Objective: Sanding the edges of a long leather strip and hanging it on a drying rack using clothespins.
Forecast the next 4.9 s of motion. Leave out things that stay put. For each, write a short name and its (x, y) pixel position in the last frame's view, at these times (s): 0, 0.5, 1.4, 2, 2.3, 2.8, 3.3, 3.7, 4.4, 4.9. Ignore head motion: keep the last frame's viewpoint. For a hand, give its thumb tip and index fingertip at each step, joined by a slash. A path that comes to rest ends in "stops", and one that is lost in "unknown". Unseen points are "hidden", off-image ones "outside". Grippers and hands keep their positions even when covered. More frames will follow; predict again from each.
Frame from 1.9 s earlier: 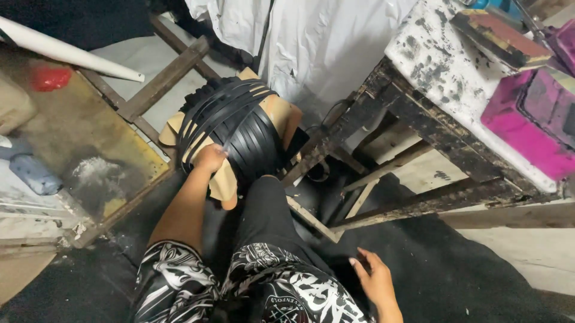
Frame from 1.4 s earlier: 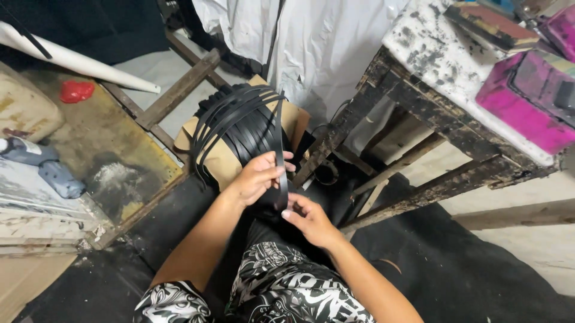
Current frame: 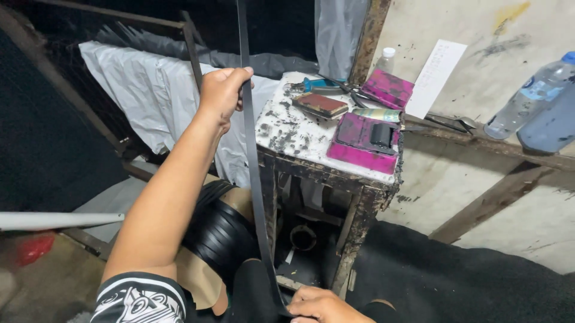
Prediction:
long black leather strip: (251, 144) (297, 163) (305, 130) (284, 147) (282, 154) (277, 165) (285, 168) (291, 158) (282, 185) (288, 176)
reddish-brown sanding block: (320, 105) (320, 105) (320, 105) (322, 105) (320, 98) (329, 146) (321, 194) (297, 210) (280, 264) (290, 237)
left hand: (249, 70)/(249, 87) (305, 47)/(291, 66) (278, 201)/(301, 184) (257, 234)/(269, 222) (254, 237)/(259, 219) (247, 255)/(255, 230) (251, 282)/(260, 250) (248, 292)/(259, 250) (249, 296)/(260, 253) (248, 304)/(261, 256)
right hand: (290, 318)/(288, 322) outside/(270, 319) (310, 112)/(309, 62) (313, 104)/(328, 87) (326, 113)/(338, 109) (360, 168)/(337, 150) (343, 212)/(321, 208) (301, 241)/(308, 213) (295, 308)/(290, 288) (298, 274)/(298, 253)

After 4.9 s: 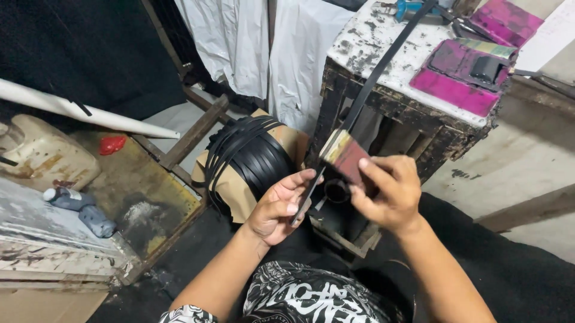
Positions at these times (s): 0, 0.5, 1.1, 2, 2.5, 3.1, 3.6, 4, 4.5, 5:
long black leather strip: (362, 97) (367, 82) (361, 93) (359, 96) (352, 109) (347, 118) (348, 114) (330, 149) (332, 135) (327, 149)
reddish-brown sanding block: (349, 160) (316, 190) (315, 188) (355, 136) (324, 183) (330, 172) (346, 149) (363, 133) (317, 188) (358, 130)
left hand: (296, 208)/(314, 173) (299, 179)/(306, 173) (298, 185)/(318, 149) (307, 183)/(323, 152) (301, 186)/(324, 150) (314, 174)/(324, 158) (304, 186)/(325, 145) (305, 180)/(321, 160) (303, 183)/(320, 147) (301, 179)/(315, 164)
right hand: (351, 193)/(357, 172) (335, 202)/(337, 181) (336, 197)/(336, 180) (351, 177)/(357, 154) (342, 195)/(342, 174) (345, 195)/(349, 171) (356, 176)/(360, 154) (359, 171)/(367, 147) (338, 198)/(338, 178) (357, 160)/(368, 137)

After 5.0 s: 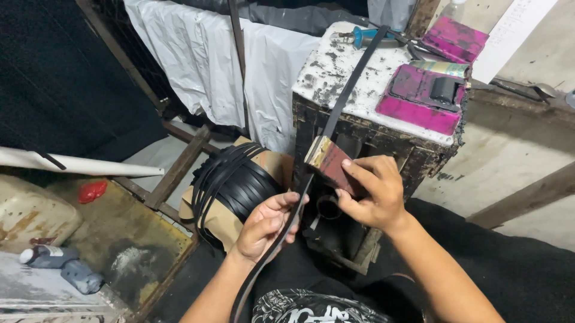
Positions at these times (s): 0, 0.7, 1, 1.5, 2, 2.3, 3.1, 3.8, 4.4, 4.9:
long black leather strip: (306, 184) (302, 185) (297, 192) (288, 216) (299, 180) (296, 184) (292, 210) (288, 209) (283, 238) (280, 233)
reddish-brown sanding block: (333, 164) (330, 166) (324, 168) (311, 190) (299, 211) (291, 228) (318, 179) (323, 173) (300, 210) (320, 168)
left hand: (284, 219)/(297, 199) (275, 232)/(293, 195) (272, 235)/(291, 200) (278, 230)/(291, 189) (271, 234)/(288, 198) (280, 220)/(288, 201) (274, 234)/(291, 199) (275, 234)/(290, 195) (287, 212)/(291, 189) (279, 225)/(292, 184)
right hand: (337, 194)/(343, 172) (331, 200)/(338, 177) (333, 197)/(337, 175) (324, 218)/(322, 195) (321, 220)/(320, 201) (313, 237)/(309, 215) (329, 203)/(331, 180) (334, 197)/(336, 174) (321, 220)/(316, 198) (327, 203)/(328, 179)

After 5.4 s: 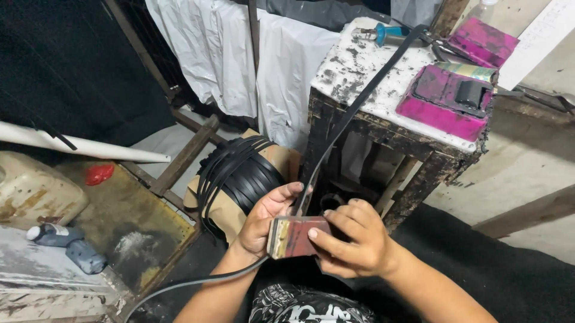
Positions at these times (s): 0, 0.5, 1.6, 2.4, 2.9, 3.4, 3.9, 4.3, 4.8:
long black leather strip: (296, 208) (290, 229) (290, 231) (306, 192) (298, 220) (302, 198) (296, 224) (292, 228) (292, 230)
reddish-brown sanding block: (299, 237) (334, 173) (332, 178) (306, 225) (340, 167) (301, 228) (321, 189) (341, 164) (327, 178)
right hand: (326, 251)/(320, 220) (339, 204)/(344, 180) (339, 212)/(339, 189) (330, 234)/(324, 210) (344, 199)/(348, 176) (326, 236)/(322, 214) (337, 211)/(339, 188) (346, 191)/(350, 170) (337, 209)/(338, 185)

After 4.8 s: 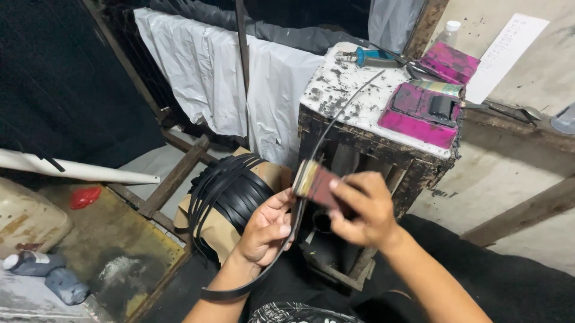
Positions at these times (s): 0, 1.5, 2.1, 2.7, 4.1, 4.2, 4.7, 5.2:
long black leather strip: (287, 238) (275, 249) (289, 241) (277, 251) (267, 259) (273, 260) (260, 262) (250, 247)
reddish-brown sanding block: (320, 186) (303, 221) (332, 171) (312, 198) (307, 222) (339, 173) (309, 208) (343, 56)
left hand: (289, 228)/(300, 191) (291, 216)/(300, 186) (292, 218)/(299, 197) (289, 227)/(300, 186) (288, 230)/(303, 189) (286, 241)/(302, 192) (267, 248)/(291, 199) (249, 239)/(261, 203)
right hand: (330, 215)/(330, 192) (323, 235)/(318, 213) (339, 196)/(342, 173) (329, 215)/(327, 193) (327, 233)/(325, 212) (341, 211)/(344, 186) (324, 220)/(325, 196) (354, 79)/(360, 77)

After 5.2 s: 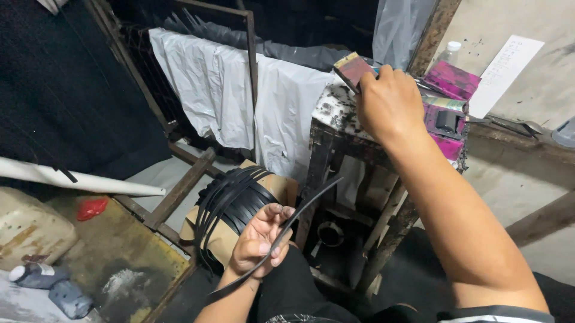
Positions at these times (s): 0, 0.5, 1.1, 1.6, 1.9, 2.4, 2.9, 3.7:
long black leather strip: (270, 254) (305, 235) (392, 206) (247, 173) (284, 225) (385, 241) (357, 106) (360, 19)
reddish-brown sanding block: (356, 72) (361, 97) stops
left hand: (268, 246)/(279, 210) (306, 226)/(317, 199) (383, 228)/(376, 228) (184, 119)/(188, 124) (208, 175)/(183, 159) (359, 232)/(359, 230) (317, 91)/(314, 91) (300, 30)/(297, 22)
right hand: (367, 93)/(372, 91) (361, 190)/(351, 180) (398, 218)/(395, 197) (380, 286)/(379, 294) (405, 289)/(413, 299) (433, 263)/(439, 273) (529, 181)/(534, 191) (488, 112)/(491, 98)

